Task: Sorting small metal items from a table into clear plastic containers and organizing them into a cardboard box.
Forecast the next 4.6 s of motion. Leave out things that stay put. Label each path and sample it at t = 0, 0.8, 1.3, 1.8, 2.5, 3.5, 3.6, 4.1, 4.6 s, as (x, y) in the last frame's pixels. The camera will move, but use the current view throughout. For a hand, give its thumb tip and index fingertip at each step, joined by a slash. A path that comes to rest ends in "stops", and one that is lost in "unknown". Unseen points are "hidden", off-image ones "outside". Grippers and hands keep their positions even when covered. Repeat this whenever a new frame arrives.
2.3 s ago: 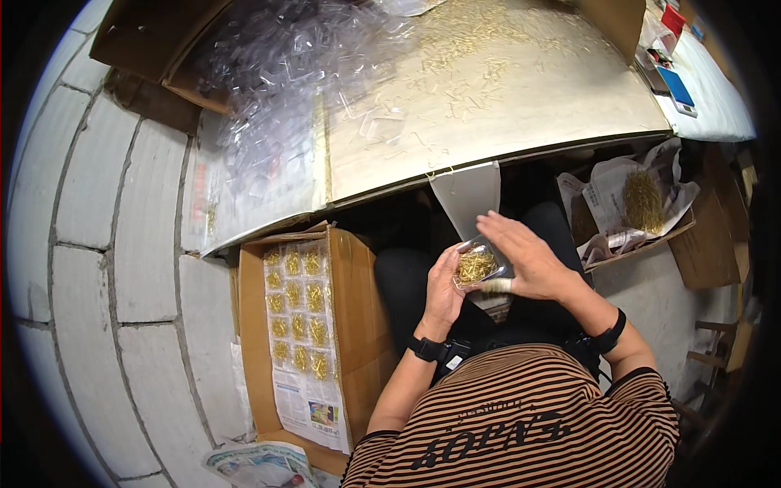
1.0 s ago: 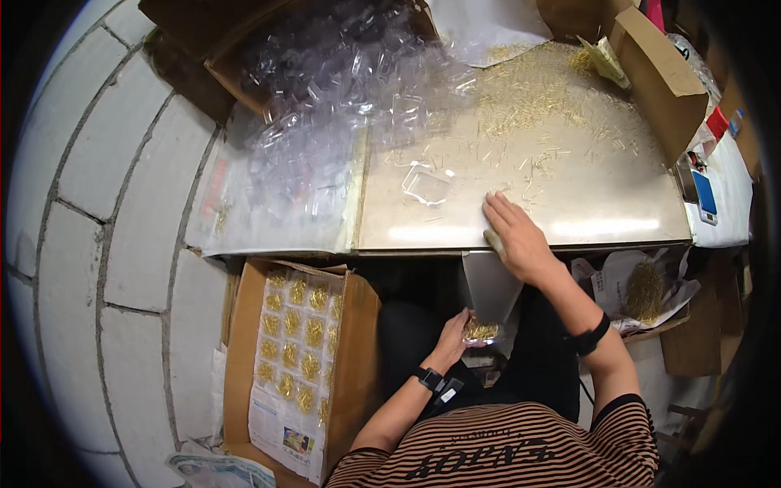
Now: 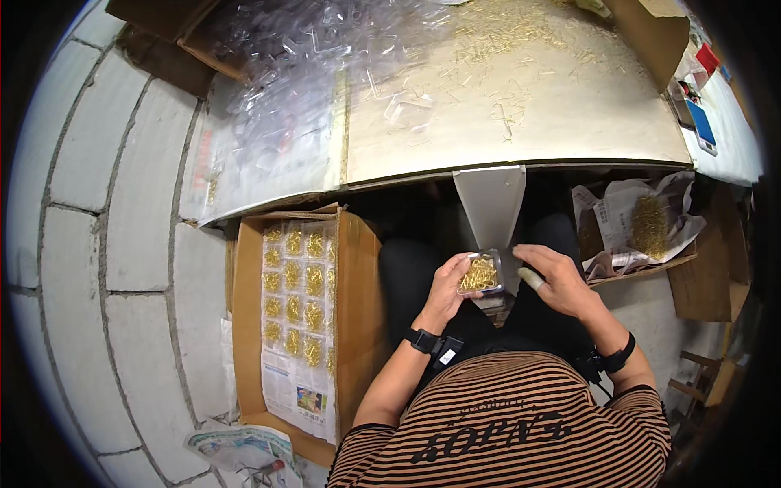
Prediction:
clear plastic container: (480, 273) (473, 272) (472, 271) (470, 271) (298, 346) hidden hidden hidden hidden
left hand: (467, 258)/(479, 257) (454, 257)/(471, 252) (453, 257)/(467, 251) (450, 256)/(463, 253) (271, 345)/(282, 335) (329, 247)/(335, 244) (347, 178)/(351, 181) (373, 115)/(367, 111) (397, 131)/(408, 122)
right hand: (523, 278)/(518, 253) (489, 284)/(479, 255) (485, 293)/(485, 281) (497, 281)/(482, 263) (461, 248)/(437, 234) (531, 200)/(518, 178) (571, 171)/(563, 147) (607, 217)/(611, 203) (580, 238)/(581, 223)

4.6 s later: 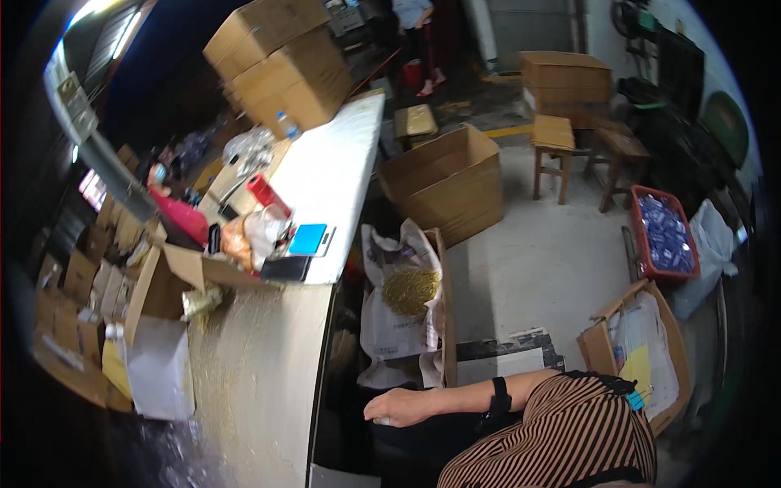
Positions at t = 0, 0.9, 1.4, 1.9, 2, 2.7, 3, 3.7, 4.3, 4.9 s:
clear plastic container: hidden outside (398, 481) (400, 481) (399, 479) (401, 477) (404, 474) (402, 475) (397, 477) outside
left hand: outside outside (380, 480)/(390, 467) (380, 480)/(389, 464) (379, 481)/(388, 464) (388, 479)/(395, 465) (396, 475)/(397, 466) (389, 477)/(394, 464) (381, 479)/(389, 464) outside/(401, 484)
right hand: (379, 424)/(369, 418) (251, 393)/(241, 369) (253, 443)/(238, 430) (294, 464)/(272, 450) (309, 472)/(287, 458) (331, 462)/(313, 465) (327, 472)/(296, 460) (320, 471)/(298, 465) (379, 471)/(360, 479) (395, 483)/(377, 479)

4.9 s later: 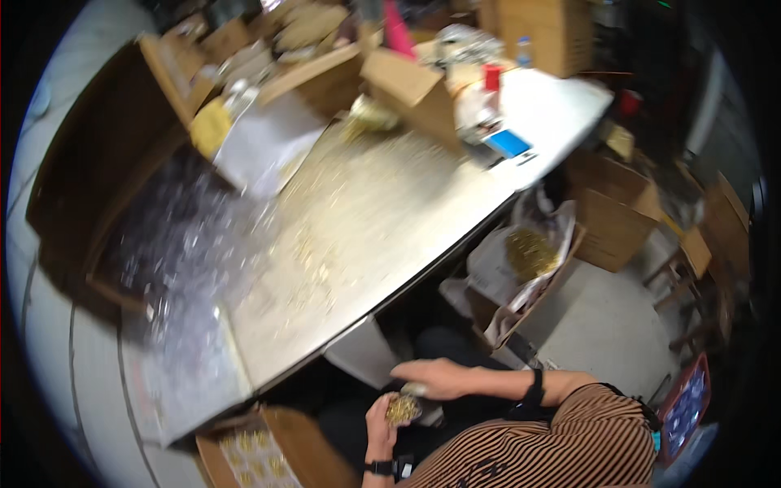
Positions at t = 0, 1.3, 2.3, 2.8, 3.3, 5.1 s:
clear plastic container: (403, 409) (396, 392) (410, 383) (411, 387) (409, 394) (390, 401)
left hand: (384, 396)/(397, 394) (373, 385)/(386, 379) (384, 369)/(400, 364) (386, 375)/(404, 370) (393, 384)/(401, 381) (366, 395)/(380, 382)
right hand: (409, 390)/(396, 374) (406, 364)/(393, 352) (384, 352)/(363, 333) (414, 357)/(387, 348) (362, 351)/(346, 327) (400, 415)/(375, 386)

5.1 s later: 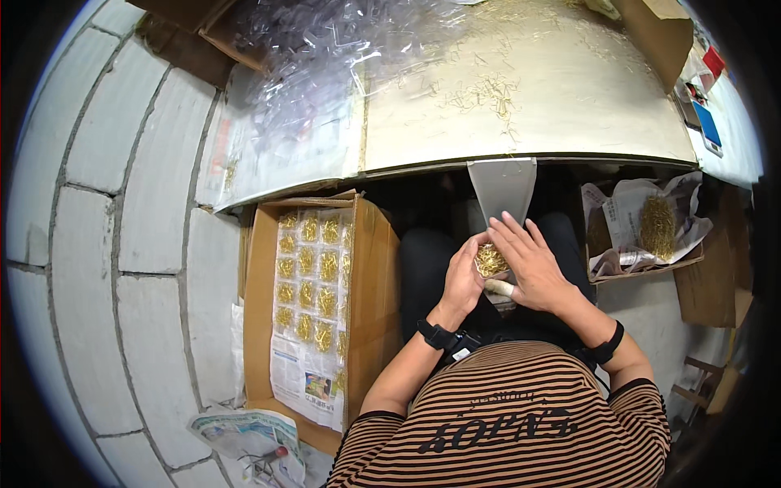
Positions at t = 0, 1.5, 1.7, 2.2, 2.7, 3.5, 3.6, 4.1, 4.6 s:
clear plastic container: (492, 260) (323, 370) stops
clear plastic container: hidden hidden hidden (394, 91) (410, 100) (499, 263) (501, 264) (506, 251) (500, 266)
left hand: (472, 240)/(492, 235) (325, 362)/(324, 360) (303, 345)/(294, 338) (400, 91)/(389, 101) (396, 98)/(396, 100) (489, 247)/(501, 243) (488, 246)/(501, 240) (487, 232)/(507, 234) (489, 241)/(502, 243)
right hand: (494, 281)/(492, 234) (477, 271)/(456, 243) (496, 239)/(484, 208) (543, 80)/(537, 62) (497, 85)/(496, 64) (478, 127)/(470, 108) (485, 145)/(475, 121) (547, 228)/(529, 202) (505, 237)/(492, 223)

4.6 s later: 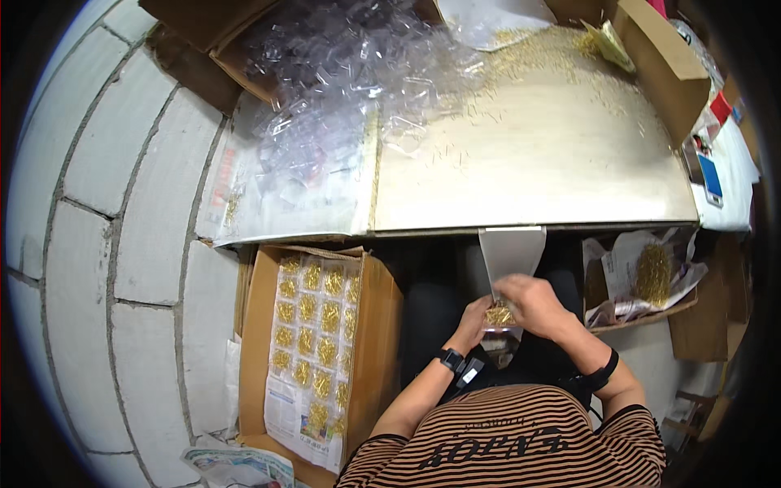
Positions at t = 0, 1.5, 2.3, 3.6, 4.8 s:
clear plastic container: (500, 320) (501, 315) (500, 327) (527, 304) (535, 300)
left hand: (491, 295)/(504, 297) (483, 292)/(498, 295) (484, 302)/(501, 310) (503, 273)/(515, 271) (522, 290)/(530, 272)
right hand: (510, 299)/(499, 285) (509, 162)/(513, 141) (544, 316)/(540, 301) (514, 317)/(518, 282) (539, 310)/(540, 279)

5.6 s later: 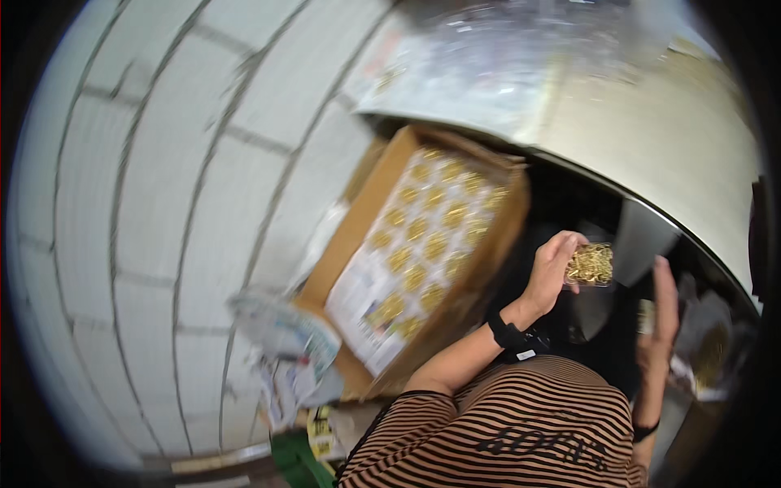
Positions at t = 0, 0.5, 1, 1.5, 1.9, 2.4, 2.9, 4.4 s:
clear plastic container: (589, 264) (373, 282) hidden hidden hidden (389, 285) (389, 285) hidden
clear plastic container: (591, 80) (591, 80) (591, 80) (593, 87) (594, 110) (611, 188) (584, 298) (592, 299)
left hand: (568, 238)/(581, 244) (358, 277)/(364, 277) (388, 216)/(390, 210) (576, 76)/(569, 65) (577, 102)/(569, 93) (613, 179)/(612, 161) (583, 274)/(588, 281) (596, 275)/(601, 278)
right hand: (647, 303)/(657, 266) (620, 282)/(618, 252) (692, 249)/(699, 218) unknown

